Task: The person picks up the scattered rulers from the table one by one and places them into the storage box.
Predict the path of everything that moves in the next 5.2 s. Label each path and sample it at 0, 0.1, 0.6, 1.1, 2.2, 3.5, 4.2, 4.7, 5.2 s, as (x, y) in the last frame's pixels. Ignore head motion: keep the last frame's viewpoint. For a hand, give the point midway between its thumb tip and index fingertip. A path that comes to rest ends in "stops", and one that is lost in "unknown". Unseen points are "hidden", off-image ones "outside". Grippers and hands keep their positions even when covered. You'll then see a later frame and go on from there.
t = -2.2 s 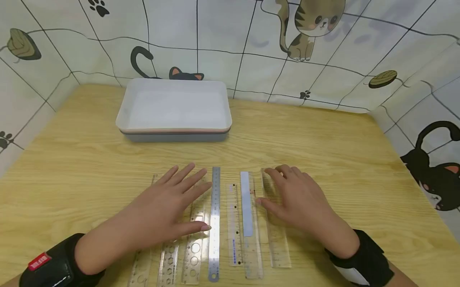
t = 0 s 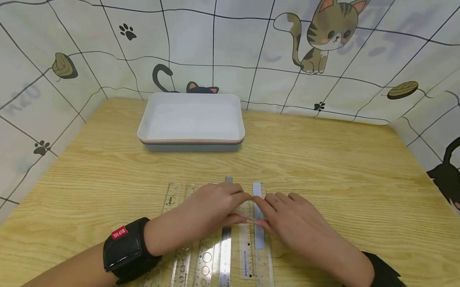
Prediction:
short clear plastic ruler: (253, 212) (249, 209) (236, 185) (238, 184) (189, 130) (197, 136) (194, 136) stops
clear ruler with pale blue strip: (262, 238) (262, 238) (262, 238) (262, 238) (262, 238) (264, 237) (283, 230) (297, 222) (296, 209)
left hand: (251, 211) (248, 209) (221, 185) (226, 182) (179, 130) (184, 135) (213, 155) (229, 188) (236, 205)
right hand: (256, 210) (256, 207) (266, 190) (260, 188) (259, 190) (266, 222) (283, 223) (296, 217) (299, 209)

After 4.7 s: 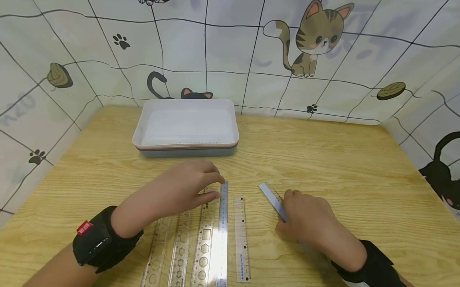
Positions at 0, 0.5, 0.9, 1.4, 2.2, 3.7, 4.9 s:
clear ruler with pale blue strip: (291, 223) (289, 210) (268, 217) (261, 218) (238, 184) (185, 138) (185, 140)
small ruler with black dots and blue lettering: (242, 239) (242, 239) (242, 239) (242, 239) (242, 239) (258, 237) (259, 236)
left hand: (222, 191) (230, 208) (247, 206) (236, 224) (213, 183) (168, 139) (168, 141)
right hand: (290, 218) (292, 209) (266, 210) (249, 218) (262, 187) (252, 247) (265, 232)

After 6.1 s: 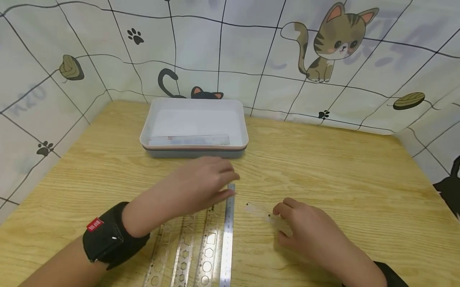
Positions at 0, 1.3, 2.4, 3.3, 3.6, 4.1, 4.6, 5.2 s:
small ruler with black dots and blue lettering: (278, 222) (198, 132) (192, 138) (188, 137) stops
steel ruler: (228, 240) (228, 240) (228, 240) (228, 241) (237, 240) (254, 236) (263, 233) (261, 215)
left hand: (238, 187) (186, 136) (182, 141) (196, 130) (226, 166) (245, 204) (241, 203) (235, 201)
right hand: (280, 226) (268, 205) (240, 252) (235, 271) (245, 269) (262, 261) (271, 242) (291, 235)

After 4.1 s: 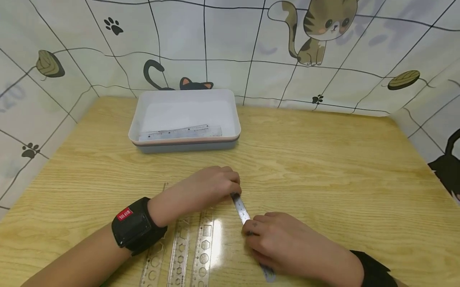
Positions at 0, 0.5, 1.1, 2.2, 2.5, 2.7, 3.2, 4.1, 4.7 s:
steel ruler: (249, 227) (257, 224) (255, 206) (252, 207) (247, 205) (244, 201) (237, 198) (184, 129) (183, 134)
left hand: (239, 196) (234, 195) (229, 193) (228, 191) (220, 194) (219, 198) (222, 204) (170, 133) (171, 136)
right hand: (256, 251) (266, 232) (285, 224) (284, 223) (283, 218) (271, 212) (262, 199) (260, 200) (236, 227)

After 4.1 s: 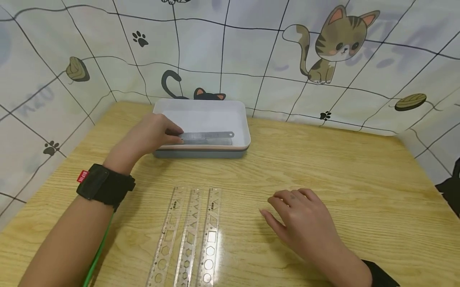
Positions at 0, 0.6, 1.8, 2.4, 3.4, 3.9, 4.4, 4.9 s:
clear stencil ruler with circles and square: (211, 242) (211, 242) (232, 240) (247, 233) (252, 217) (249, 209) (248, 200) (219, 154)
left hand: (184, 139) (184, 141) (184, 143) (184, 142) (223, 209) (223, 204) (244, 198) (213, 156)
right hand: (270, 208) (245, 233) (244, 270) (264, 241) (281, 225) (276, 219) (271, 208) (268, 201)

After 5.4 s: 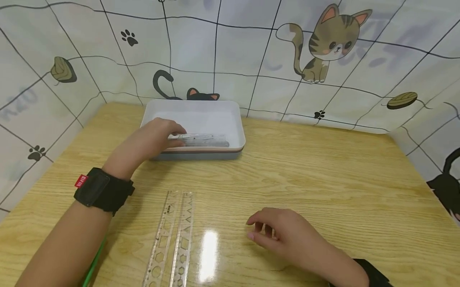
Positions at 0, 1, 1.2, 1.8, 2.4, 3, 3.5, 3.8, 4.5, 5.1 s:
clear stencil ruler with triangles and hexagons: (184, 246) (184, 246) (183, 246) (215, 240) (232, 234) (233, 218) (236, 209) (234, 204) (194, 140) (188, 141)
left hand: (186, 141) (184, 142) (185, 143) (186, 139) (217, 203) (211, 208) (220, 214) (221, 210) (188, 147) (185, 142)
right hand: (250, 234) outside outside (215, 273) (245, 261) (249, 226) (257, 214) (253, 208) (249, 203) (244, 208)

